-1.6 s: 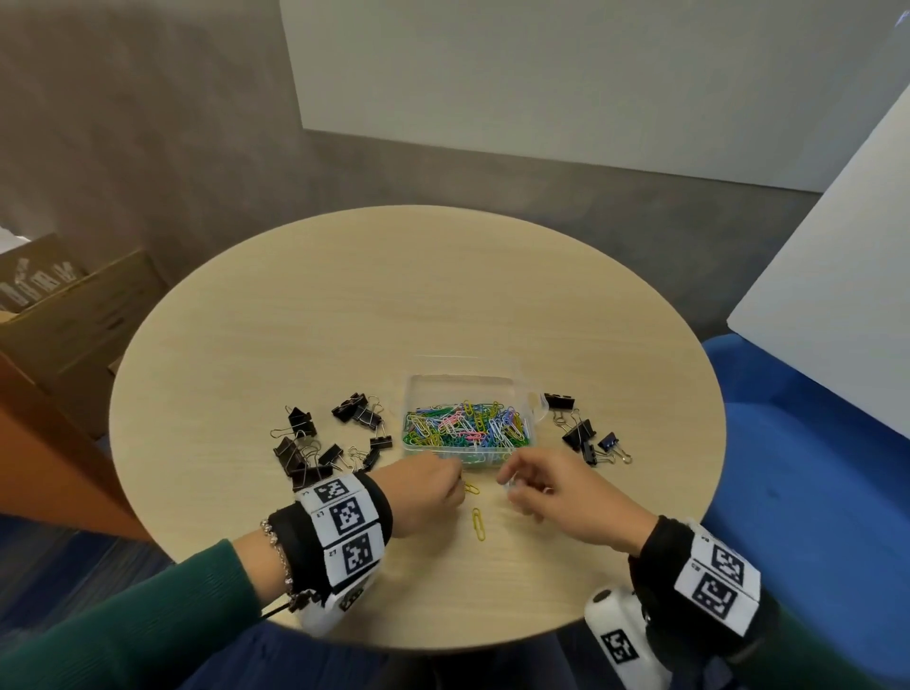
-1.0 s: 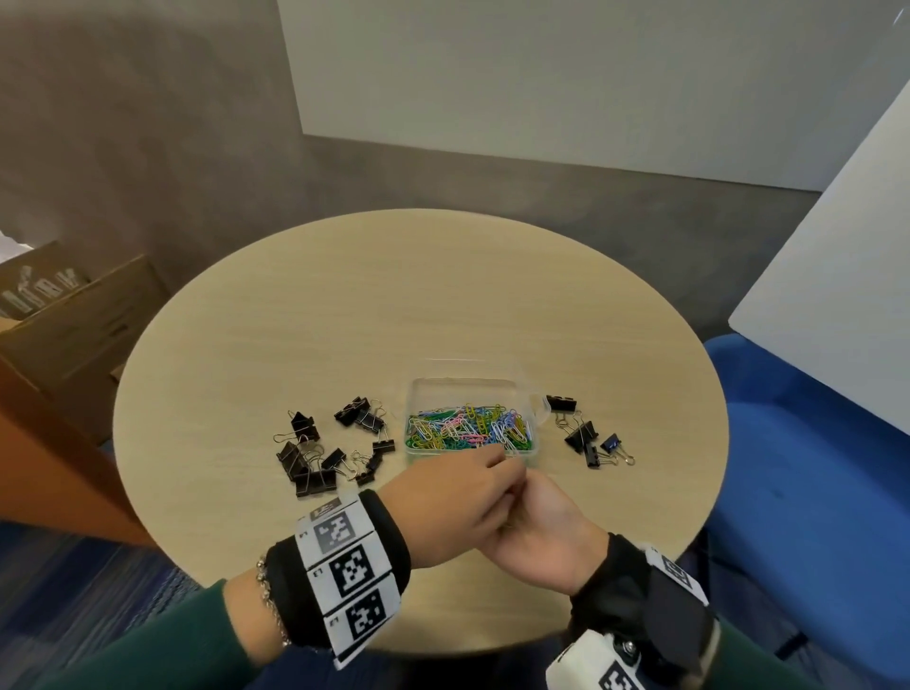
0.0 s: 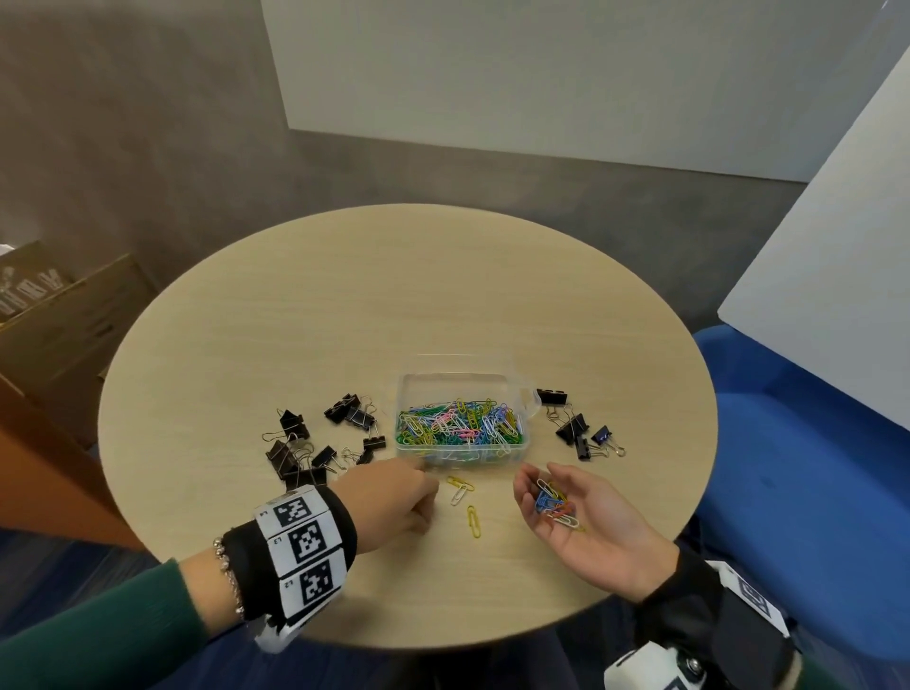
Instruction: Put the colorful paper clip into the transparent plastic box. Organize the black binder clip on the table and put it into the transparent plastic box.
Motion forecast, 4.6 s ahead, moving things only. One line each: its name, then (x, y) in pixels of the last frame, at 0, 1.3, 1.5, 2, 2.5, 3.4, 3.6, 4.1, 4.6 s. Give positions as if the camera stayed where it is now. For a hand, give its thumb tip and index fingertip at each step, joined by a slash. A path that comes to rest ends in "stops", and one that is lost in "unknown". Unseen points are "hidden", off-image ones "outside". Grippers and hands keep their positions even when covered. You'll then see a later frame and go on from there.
transparent plastic box: (461, 418) (461, 418) (461, 418) (461, 418) (461, 418) (461, 418) (455, 435) (458, 455) (467, 457)
left hand: (428, 516)/(424, 512) (477, 516)/(482, 493) (479, 515)/(475, 500) (464, 520)/(463, 496) (473, 421)/(479, 410) (432, 469)/(466, 448) (440, 478)/(466, 454) (462, 489)/(470, 457) (467, 526)/(480, 414)
right hand: (544, 464)/(519, 465) (536, 475)/(514, 476) (547, 463)/(513, 467) (527, 351)/(495, 381) (526, 394)/(510, 414) (568, 458)/(576, 439) (568, 462)/(580, 449) stops

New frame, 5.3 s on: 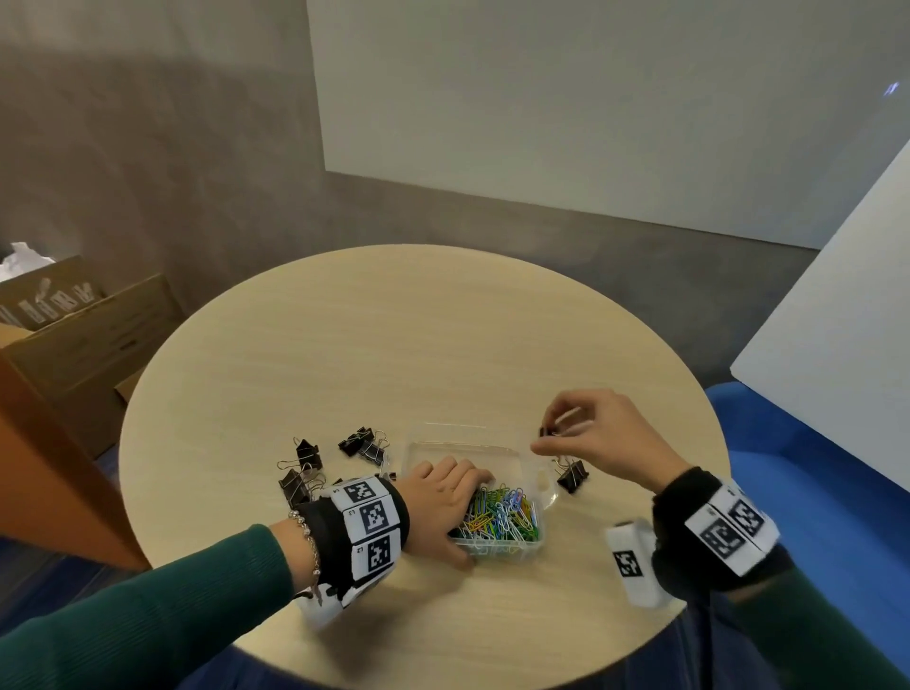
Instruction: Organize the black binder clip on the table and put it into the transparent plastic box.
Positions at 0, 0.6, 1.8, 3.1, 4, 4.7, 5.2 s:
small black binder clip: (547, 431) (479, 454) hidden hidden hidden hidden hidden
small black binder clip: hidden hidden hidden hidden hidden (370, 470) (427, 429)
left hand: (482, 561)/(490, 470) (456, 520)/(450, 442) (493, 513)/(467, 465) (365, 506)/(377, 466) (385, 494)/(381, 466) (374, 471)/(371, 466) (423, 423)/(426, 419)
right hand: (531, 450)/(546, 434) (526, 443)/(533, 433) (566, 475)/(579, 458) (456, 456)/(445, 436) (526, 507)/(512, 499) stops

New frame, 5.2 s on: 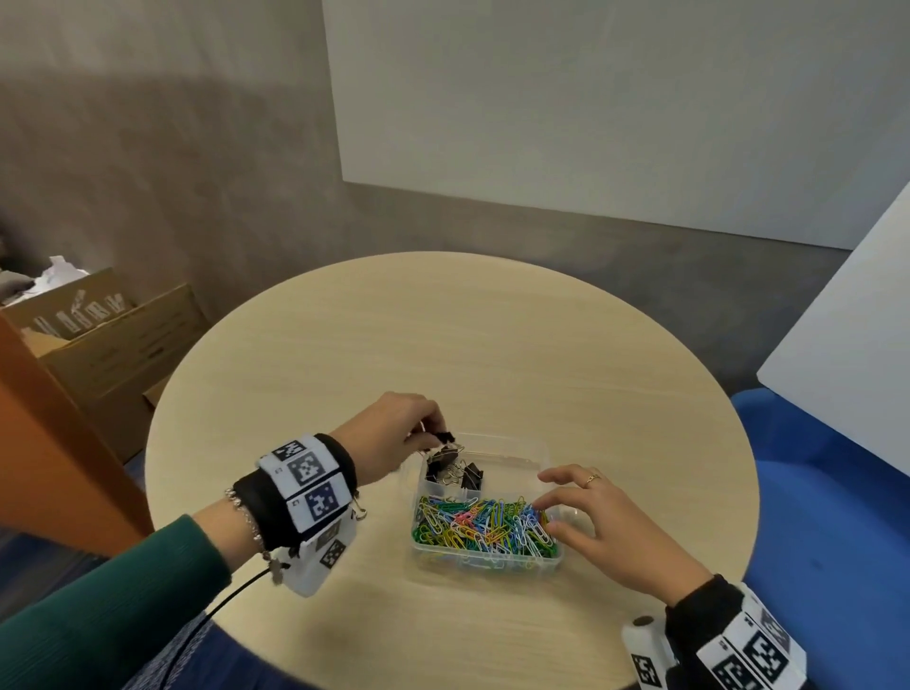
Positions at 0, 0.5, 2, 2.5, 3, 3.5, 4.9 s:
large black binder clip: (342, 522) (342, 522) (379, 465) (400, 450) (516, 458) (525, 482) (527, 484)
large black binder clip: hidden hidden hidden hidden (330, 489) (345, 461) (513, 462)
left hand: (438, 432)/(441, 428) (429, 439)/(451, 422) (385, 476)/(388, 461) (399, 425)/(422, 417) (350, 464)/(347, 422) (363, 498)/(362, 446) (496, 448)/(534, 426)
right hand: (543, 520)/(526, 510) (543, 522)/(528, 511) (541, 524)/(525, 513) (465, 463)/(460, 424) (511, 456)/(515, 444) (523, 488)/(518, 465) (590, 493)/(578, 476)

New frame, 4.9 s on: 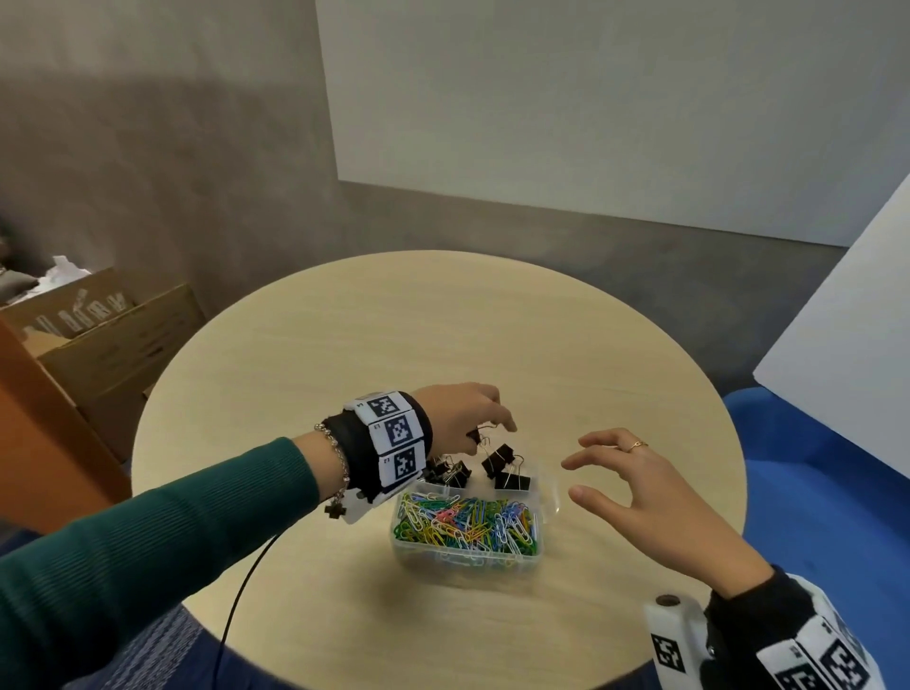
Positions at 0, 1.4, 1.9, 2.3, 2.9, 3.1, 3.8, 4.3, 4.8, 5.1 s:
bunch of black binder clips: hidden (364, 449) (381, 412) (476, 420) (466, 444) (464, 434) (467, 442) (462, 462) stops
left hand: (479, 445)/(517, 423) (376, 456)/(376, 444) (392, 415)/(385, 406) (493, 443)/(490, 425) (473, 452)/(476, 438) (472, 440)/(470, 427) (476, 434)/(478, 425) (444, 433)/(464, 433) (388, 463)/(398, 453) (387, 475)/(389, 461)
right hand: (569, 491)/(558, 474) (547, 543)/(532, 502) (549, 489)/(541, 472) (488, 431)/(494, 423) (481, 450)/(491, 452) (490, 448)/(501, 455) (499, 451)/(509, 467) (544, 501)/(540, 464) (538, 508)/(531, 463) (538, 508)/(531, 464)

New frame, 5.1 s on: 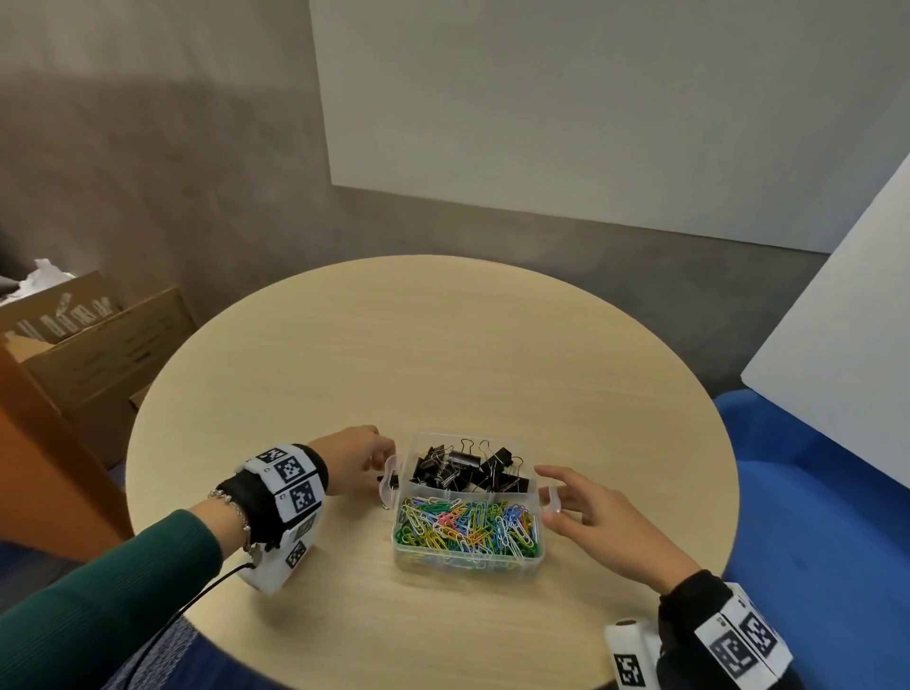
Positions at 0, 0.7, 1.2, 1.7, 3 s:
small black binder clip: (391, 481) (378, 470) (403, 419) hidden hidden
left hand: (386, 479)/(388, 466) (391, 493)/(381, 472) (404, 431)/(411, 414) (467, 450)/(488, 447) (359, 489)/(373, 458)
right hand: (538, 511)/(530, 467) (540, 506)/(530, 465) (540, 506)/(530, 467) (539, 506)/(530, 466) (560, 481)/(553, 471)

